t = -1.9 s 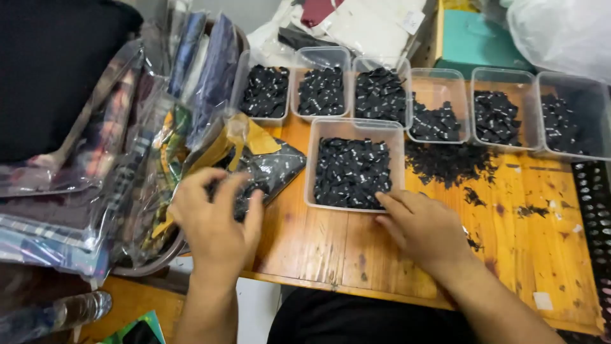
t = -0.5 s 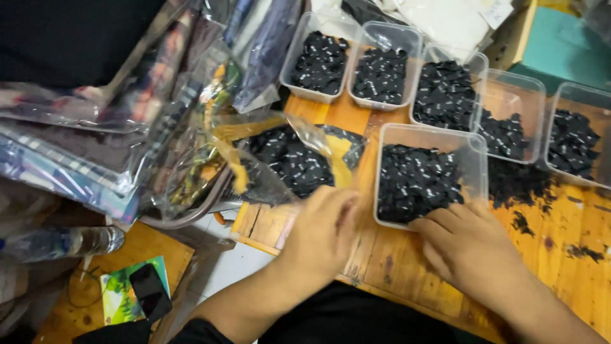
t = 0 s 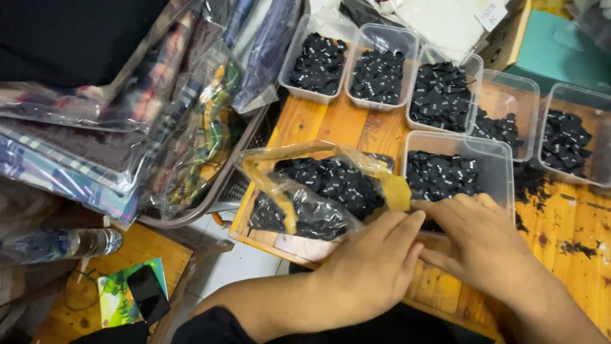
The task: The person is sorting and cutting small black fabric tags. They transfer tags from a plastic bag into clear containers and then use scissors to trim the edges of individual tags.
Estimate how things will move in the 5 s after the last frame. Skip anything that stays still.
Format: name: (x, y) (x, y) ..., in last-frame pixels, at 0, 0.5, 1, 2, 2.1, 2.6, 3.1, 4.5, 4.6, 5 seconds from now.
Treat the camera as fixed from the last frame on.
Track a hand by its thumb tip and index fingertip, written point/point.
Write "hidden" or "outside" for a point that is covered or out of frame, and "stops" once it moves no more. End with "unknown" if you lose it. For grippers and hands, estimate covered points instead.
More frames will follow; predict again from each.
clear plastic bag of tags with yellow tape: (320, 191) (317, 193) (313, 191) (321, 189) (321, 188) (329, 193) (328, 200) (329, 202) (327, 206) (323, 202)
left hand: (417, 248)/(422, 214) (294, 269)/(284, 267) (278, 236)/(275, 231) (307, 250)/(328, 212) (290, 236)/(311, 219) (310, 292)/(297, 294) (309, 260)/(291, 202) (278, 212)/(293, 178) (281, 215)/(298, 178) (283, 203)/(297, 168)
right hand: (416, 253)/(418, 209) (515, 230)/(512, 216) (527, 206)/(509, 196) (340, 238)/(355, 214) (330, 259)/(357, 238) (336, 217)/(296, 198) (350, 242)/(326, 174) (343, 198)/(318, 193) (362, 199)/(320, 189) (360, 208)/(313, 204)

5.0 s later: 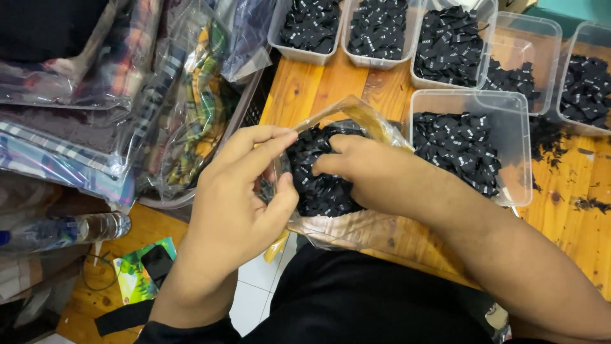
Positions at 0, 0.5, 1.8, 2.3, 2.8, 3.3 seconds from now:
clear plastic bag of tags with yellow tape: (327, 172) (333, 162) (308, 141) (288, 134) (273, 130) (271, 136)
large square clear container of tags: (469, 146) (469, 146) (469, 146) (477, 145) (446, 154) (446, 154)
handful of black fabric tags: (329, 164) (394, 160) hidden hidden hidden hidden
left hand: (284, 176)/(296, 138) (291, 155)/(306, 120) (239, 248)/(230, 105) (280, 154)/(244, 142) (293, 163)/(201, 140) (285, 194)/(224, 165)
right hand: (366, 177)/(316, 176) (387, 173)/(362, 164) (454, 166)/(450, 123) (500, 193)/(525, 153) (482, 224)/(490, 171) (609, 187)/outside

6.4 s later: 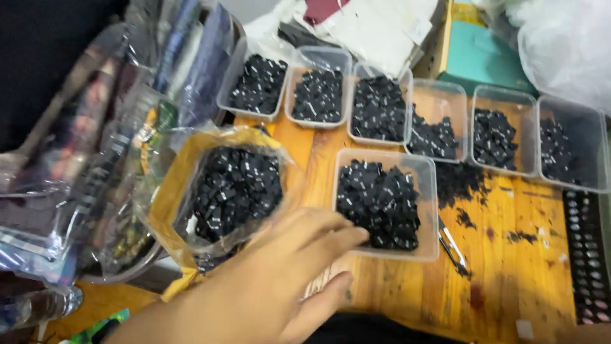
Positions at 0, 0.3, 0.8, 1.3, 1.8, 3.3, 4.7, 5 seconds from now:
small clear container of tags: (256, 81) (256, 81) (252, 73) (255, 83) (254, 85) (251, 99) stops
small clear container of tags: (318, 87) (318, 87) (318, 87) (314, 97) (313, 100) (313, 108) stops
small clear container of tags: (380, 104) (380, 104) (380, 94) (376, 107) (377, 113) stops
left hand: (346, 274)/(361, 236) (269, 110)/(274, 117) (290, 136)/(297, 113) (296, 150)/(294, 132) (286, 162)/(266, 138) (255, 138)/(256, 141) (378, 192)/(376, 163) (443, 185)/(436, 163)

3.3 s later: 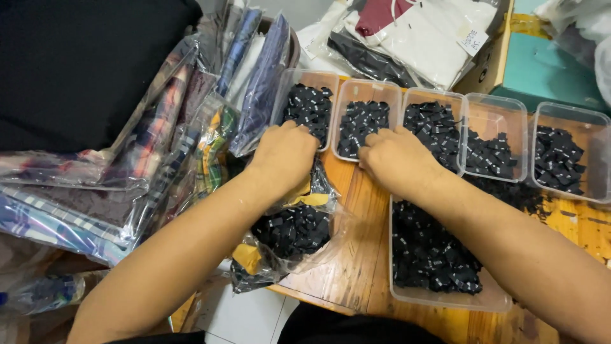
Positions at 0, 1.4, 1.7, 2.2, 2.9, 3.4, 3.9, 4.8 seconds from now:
clear plastic bag of tags with yellow tape: (288, 229) (288, 229) (288, 229) (288, 229) (288, 229) (288, 229) (288, 229) (299, 206)
small metal thread snips: (510, 278) (510, 278) (510, 278) (510, 278) (510, 278) (510, 278) (510, 278) (519, 255)
left hand: (306, 147)/(306, 150) (433, 211)/(431, 180) (506, 208)/(496, 184) (523, 196)/(494, 187) (528, 225)/(513, 186) (375, 286)/(397, 212) (408, 280)/(414, 251) (355, 225)/(349, 192)
right hand: (367, 165)/(369, 162) (508, 167)/(503, 152) (515, 188)/(521, 165) (523, 200)/(515, 185) outside/(609, 202) outside (517, 237)/(513, 221) (515, 266)/(516, 242)

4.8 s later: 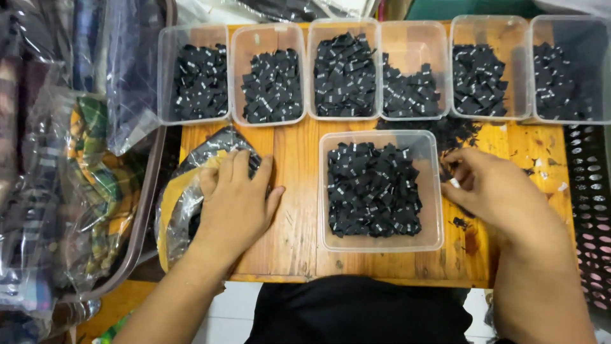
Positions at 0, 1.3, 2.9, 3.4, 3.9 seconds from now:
clear plastic bag of tags with yellow tape: (202, 191) (205, 205) (191, 232) (236, 227) (232, 235)
small metal thread snips: (451, 178) hidden hidden hidden (467, 197)
small black fabric tag: hidden (364, 157) (382, 156) (366, 167) (511, 130)
left hand: (281, 192)/(268, 158) (350, 168)/(356, 167) (125, 300)/(134, 277) (194, 275)/(171, 216) (199, 290)/(159, 248)
right hand: (448, 190)/(448, 165) (371, 178)/(376, 181) (390, 158)/(391, 160) (378, 181)/(372, 177) (514, 131)/(519, 126)

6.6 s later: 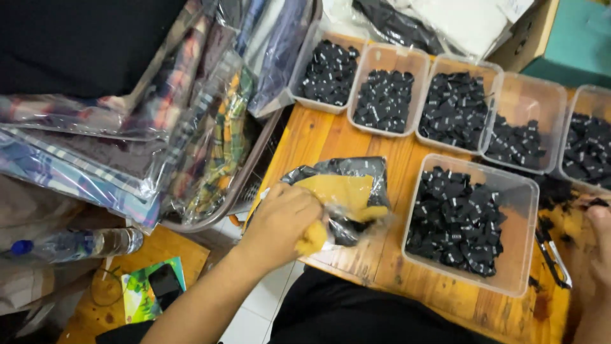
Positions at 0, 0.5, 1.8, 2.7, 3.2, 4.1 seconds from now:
clear plastic bag of tags with yellow tape: (334, 199) (332, 177) (333, 172) stops
small black fabric tag: (597, 203) (584, 202) (496, 155) (497, 180) (491, 177) (497, 190)
left hand: (310, 224)/(317, 222) (359, 255)/(338, 144) (480, 172)/(486, 153) (482, 183)/(487, 161) (481, 178)/(492, 162) (487, 193)/(508, 171)
right hand: (601, 205)/(577, 201) (586, 203)/(582, 199) (492, 185)/(513, 145) (517, 186)/(517, 174) (509, 193)/(506, 176) (491, 205)/(497, 180)

